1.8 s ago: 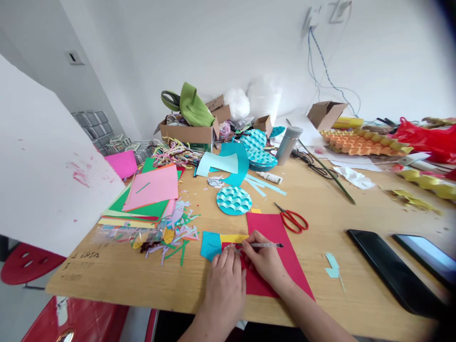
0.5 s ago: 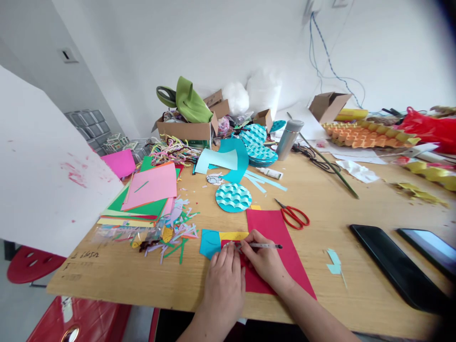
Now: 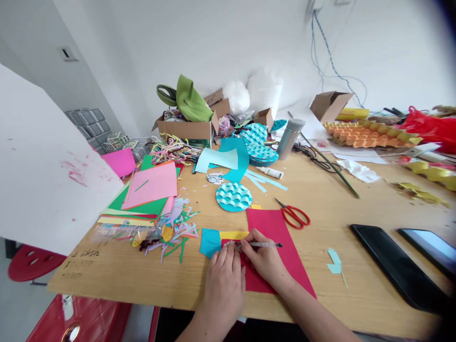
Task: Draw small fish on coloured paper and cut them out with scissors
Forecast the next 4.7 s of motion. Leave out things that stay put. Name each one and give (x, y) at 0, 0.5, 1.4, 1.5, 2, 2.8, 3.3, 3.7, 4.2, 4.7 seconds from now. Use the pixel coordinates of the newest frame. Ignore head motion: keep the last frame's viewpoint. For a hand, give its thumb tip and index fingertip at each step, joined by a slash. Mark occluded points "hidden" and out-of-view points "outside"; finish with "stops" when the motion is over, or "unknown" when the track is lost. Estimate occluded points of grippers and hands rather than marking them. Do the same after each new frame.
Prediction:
left hand: (236, 266)/(239, 248) (237, 265)/(240, 250) (237, 265)/(240, 249) (237, 265)/(240, 249) (236, 265)/(240, 250) (237, 265)/(241, 251) (237, 265)/(240, 250) (237, 264)/(240, 249) (230, 268)/(237, 246) (222, 251)/(235, 236)
right hand: (241, 239)/(247, 248) (243, 239)/(249, 246) (244, 239)/(248, 244) (244, 237)/(249, 243) (247, 236)/(252, 243) (250, 236)/(253, 243) (250, 237)/(252, 244) (248, 239)/(251, 246) (248, 239)/(252, 247) (245, 249)/(248, 253)

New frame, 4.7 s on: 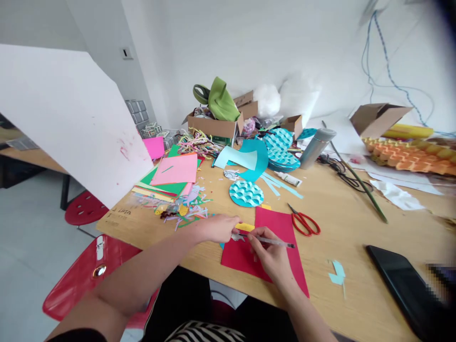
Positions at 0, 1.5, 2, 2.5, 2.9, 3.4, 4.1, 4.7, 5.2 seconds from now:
clear pen with black tip: (262, 239) (249, 245) (252, 247) (254, 246) (254, 247) (254, 247) (257, 247) (258, 246) (262, 244)
left hand: (227, 233)/(241, 224) (229, 230)/(241, 225) (229, 234)/(238, 233) (228, 233)/(235, 236) (234, 233)/(238, 235) (236, 235)/(242, 233) (231, 234)/(243, 234) (232, 233)/(239, 236) (234, 233)/(240, 237)
right hand: (248, 233)/(250, 239) (236, 240)/(233, 240) (239, 240)/(236, 243) (241, 240)/(240, 247) (241, 239)/(241, 246) (241, 240)/(241, 248) (244, 240)/(244, 249) (245, 240)/(245, 248) (246, 237)/(247, 246)

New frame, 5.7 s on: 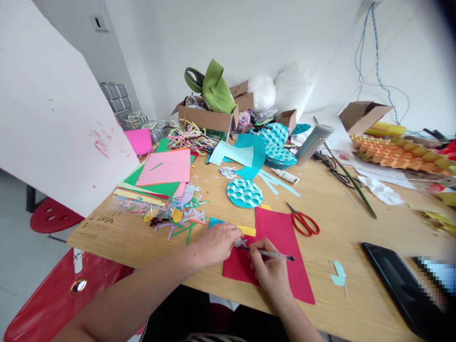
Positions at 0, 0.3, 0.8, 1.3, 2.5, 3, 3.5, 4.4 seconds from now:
left hand: (236, 239)/(241, 243) (234, 240)/(241, 243) (235, 239)/(241, 243) (233, 240)/(240, 244) (230, 239)/(243, 233) (232, 238)/(242, 239) (231, 238)/(243, 232) (233, 240)/(240, 246)

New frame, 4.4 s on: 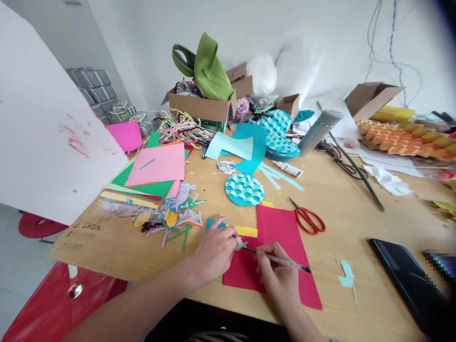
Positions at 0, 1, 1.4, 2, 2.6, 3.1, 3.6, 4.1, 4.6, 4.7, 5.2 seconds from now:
clear pen with black tip: (275, 259) (273, 259) (274, 262) (281, 263) (278, 247) (276, 251) stops
left hand: (233, 244)/(241, 250) (236, 245)/(243, 250) (239, 248)/(244, 250) (241, 250)/(244, 251) (242, 251)/(246, 250) stops
right hand: (257, 248)/(257, 258) (257, 249)/(256, 258) (258, 252)/(257, 261) (264, 250)/(264, 259) (261, 238)/(263, 245) (259, 242)/(261, 250) (262, 244)/(263, 252) stops

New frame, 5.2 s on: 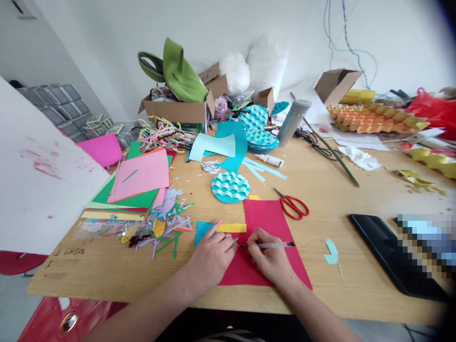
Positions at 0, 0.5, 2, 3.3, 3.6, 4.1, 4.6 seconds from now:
right hand: (249, 240)/(252, 249) (247, 242)/(252, 251) (249, 245)/(251, 254) (250, 237)/(252, 245) (249, 235)/(251, 243) (247, 235)/(249, 243) (243, 232)/(246, 236)

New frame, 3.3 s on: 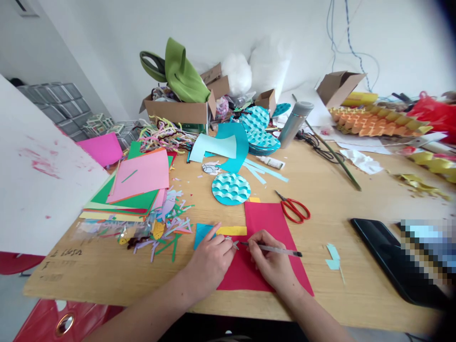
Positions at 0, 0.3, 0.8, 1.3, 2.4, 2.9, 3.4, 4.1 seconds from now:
clear pen with black tip: (269, 249) (269, 246) (268, 248) (266, 240) (260, 231) (263, 233) stops
right hand: (251, 240)/(252, 249) (249, 238)/(251, 246) (248, 238)/(249, 246) (244, 236)/(247, 239) (241, 226)/(246, 238) (246, 226)/(251, 238) stops

